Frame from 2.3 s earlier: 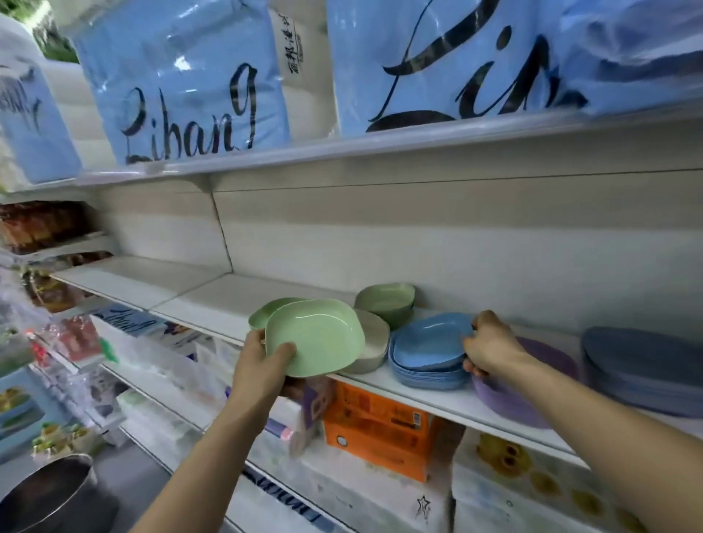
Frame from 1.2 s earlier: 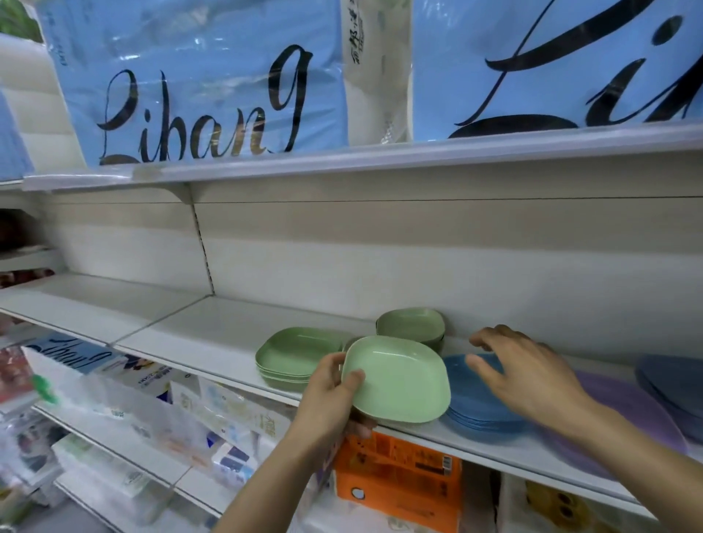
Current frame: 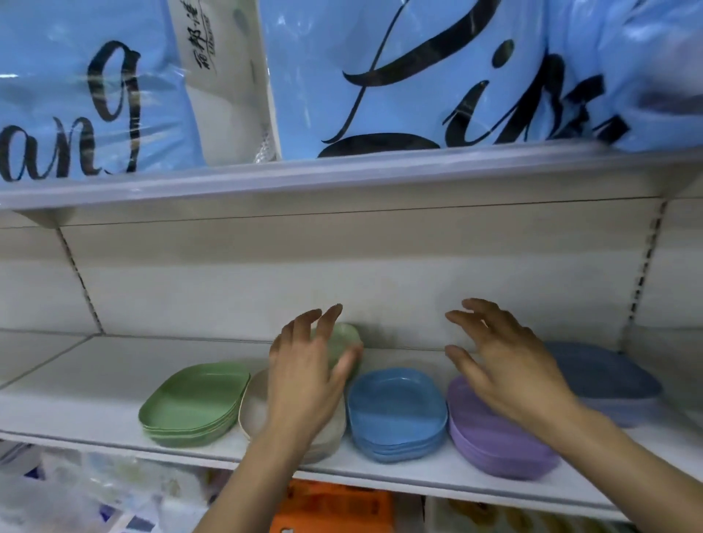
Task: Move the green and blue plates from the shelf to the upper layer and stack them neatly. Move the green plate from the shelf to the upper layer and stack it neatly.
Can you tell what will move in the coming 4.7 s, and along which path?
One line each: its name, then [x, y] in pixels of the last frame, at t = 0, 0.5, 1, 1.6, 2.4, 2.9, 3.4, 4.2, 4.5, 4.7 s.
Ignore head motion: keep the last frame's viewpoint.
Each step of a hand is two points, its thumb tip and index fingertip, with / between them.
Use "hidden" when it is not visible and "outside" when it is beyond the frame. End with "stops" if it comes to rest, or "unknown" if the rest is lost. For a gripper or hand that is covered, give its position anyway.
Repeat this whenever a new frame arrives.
light green square plate: hidden hidden outside outside outside outside outside [448, 513] [305, 407] [241, 378]
left hand: [356, 342]/[336, 308] [626, 472]/[565, 385] unknown
right hand: [453, 347]/[450, 318] outside unknown

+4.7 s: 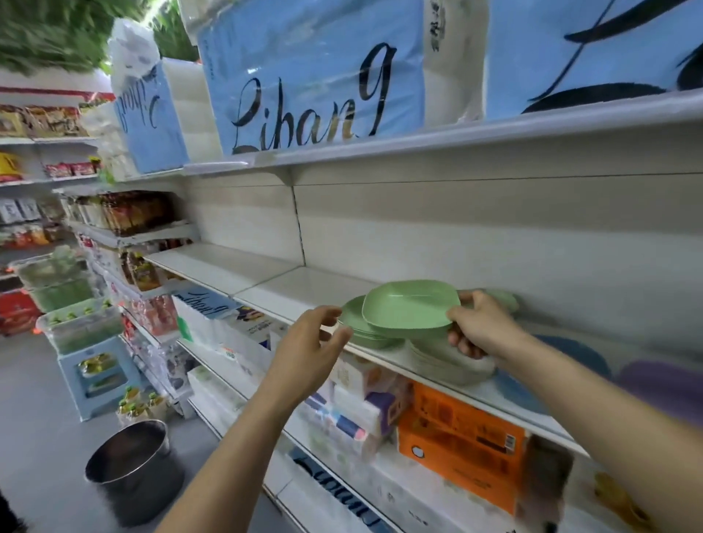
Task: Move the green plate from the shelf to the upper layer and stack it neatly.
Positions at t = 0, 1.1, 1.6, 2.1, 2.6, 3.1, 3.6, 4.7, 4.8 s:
light green square plate: [411, 306] [385, 318] hidden hidden hidden hidden hidden hidden hidden
stack of green square plates: [360, 324] [363, 314] [370, 317] [366, 320] [361, 322] [350, 325] [329, 320] [136, 285] [135, 279]
stack of beige square plates: [448, 360] [448, 360] [440, 342] [450, 349] [442, 345] [426, 345] [412, 338] [200, 282] [194, 278]
left hand: [348, 323]/[342, 306] [356, 296]/[356, 305] [344, 315]/[352, 316] [349, 317]/[348, 312] [341, 325]/[345, 317] [338, 323]/[333, 317] [321, 332]/[317, 320] [125, 295]/[130, 287] [126, 288]/[130, 281]
right hand: [456, 313]/[451, 301] [400, 299]/[403, 304] [460, 340]/[477, 340] [469, 368]/[500, 366] [463, 360]/[492, 357] [446, 369]/[441, 388] [426, 361]/[439, 356] [211, 291]/[219, 293] [205, 285]/[214, 288]

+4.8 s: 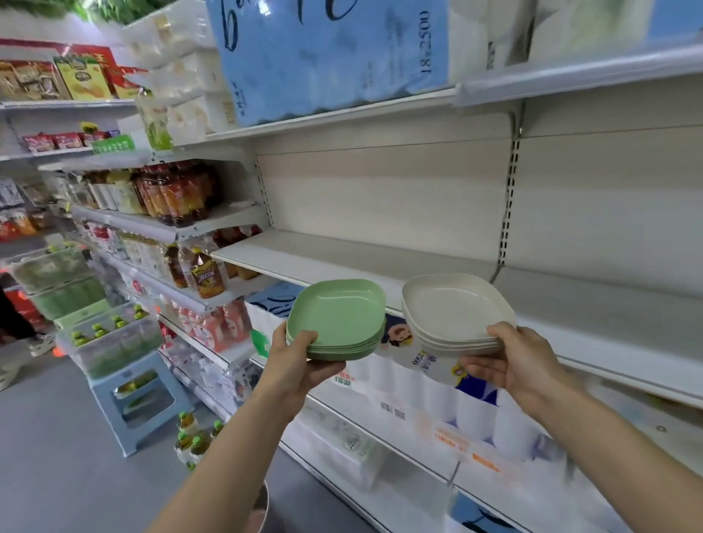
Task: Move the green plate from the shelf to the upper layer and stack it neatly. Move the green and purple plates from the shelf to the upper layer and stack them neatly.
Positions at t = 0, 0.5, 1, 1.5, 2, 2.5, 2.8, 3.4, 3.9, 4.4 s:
stack of green square plates: [336, 319] [309, 262] [305, 242] [316, 243] [315, 237] [314, 229] [309, 234] stops
stack of beige square plates: [457, 313] [386, 255] [357, 244] [357, 247] [351, 244] [346, 240] stops
left hand: [316, 335]/[307, 318] [289, 264]/[285, 257] [285, 239]/[285, 234] [294, 234]/[295, 230] [301, 245]/[306, 241] [302, 232]/[312, 227] [319, 232]/[326, 212] [538, 347]/[567, 302] outside outside
right hand: [485, 328]/[482, 329] [393, 258]/[393, 263] [354, 243]/[355, 248] [348, 243]/[363, 250] [334, 247]/[337, 249] [329, 242]/[342, 233] [343, 244]/[361, 229] [644, 400]/outside unknown

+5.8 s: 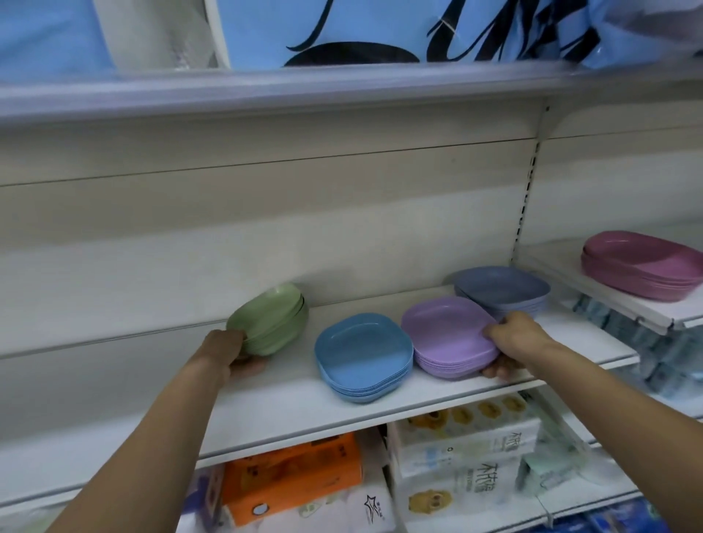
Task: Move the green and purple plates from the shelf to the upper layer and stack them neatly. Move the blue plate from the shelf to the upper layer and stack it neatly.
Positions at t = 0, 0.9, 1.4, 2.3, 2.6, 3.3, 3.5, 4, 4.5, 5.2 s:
stack of green square plates: [267, 320] outside outside outside outside outside outside outside outside outside
stack of purple square plates: [450, 335] [209, 342] outside outside outside outside outside outside outside outside
left hand: [242, 344]/[249, 342] outside outside outside outside outside outside outside outside outside/[86, 481]
right hand: [494, 332]/[496, 338] [244, 333]/[242, 333] outside outside outside outside outside outside outside outside

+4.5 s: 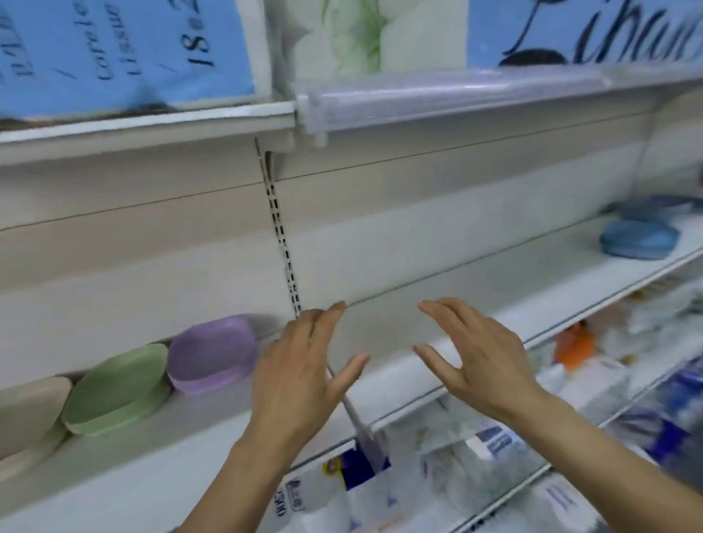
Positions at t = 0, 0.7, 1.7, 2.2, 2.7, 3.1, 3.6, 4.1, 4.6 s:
stack of blue square plates: [638, 238] [638, 238] [637, 236] [630, 236] [640, 235] [640, 247] [631, 362] outside outside
stack of slate-blue square plates: [659, 207] [659, 207] [672, 201] [636, 215] [631, 220] [605, 228] [538, 300] [438, 380] [240, 438]
left hand: [366, 353]/[343, 310] outside/[680, 258] [629, 229]/[592, 233] [626, 248]/[606, 251] [620, 237]/[611, 239] [627, 250]/[614, 254] [625, 388]/[595, 380] outside outside
right hand: [417, 346]/[421, 312] outside outside [665, 213]/[662, 214] [671, 210]/[661, 213] [650, 218]/[636, 218] [596, 293]/[588, 292] [502, 368]/[507, 373] [309, 431]/[297, 429]

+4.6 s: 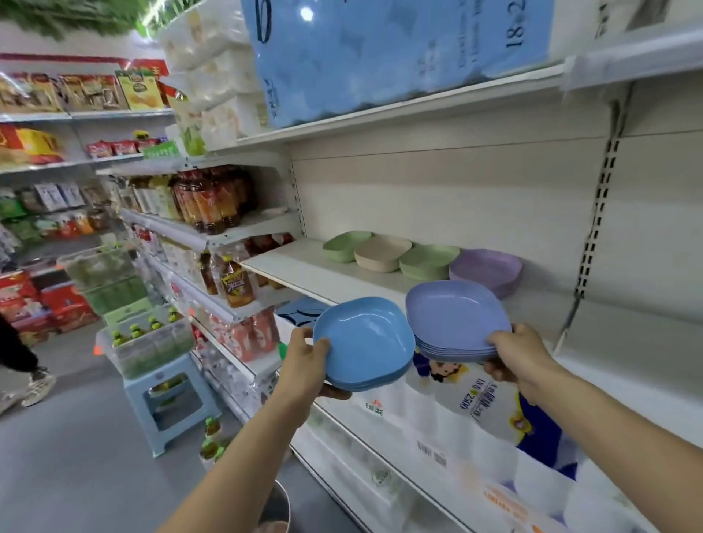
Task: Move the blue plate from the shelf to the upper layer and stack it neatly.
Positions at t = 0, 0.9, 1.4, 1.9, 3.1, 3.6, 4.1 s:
stack of blue square plates: [364, 343] [277, 269] [260, 257] [303, 254] [346, 273] [346, 273] hidden
stack of slate-blue square plates: [457, 320] [348, 277] [320, 262] [312, 256] [312, 256] [312, 256] hidden
left hand: [326, 338]/[323, 331] [258, 265]/[259, 262] [243, 251]/[246, 250] [284, 239]/[291, 240] [315, 268]/[319, 263] [385, 299]/[399, 260] outside
right hand: [496, 345]/[490, 340] [360, 279]/[364, 282] [315, 266]/[320, 269] [324, 257]/[320, 255] [360, 263]/[377, 258] [439, 328]/[481, 305] unknown

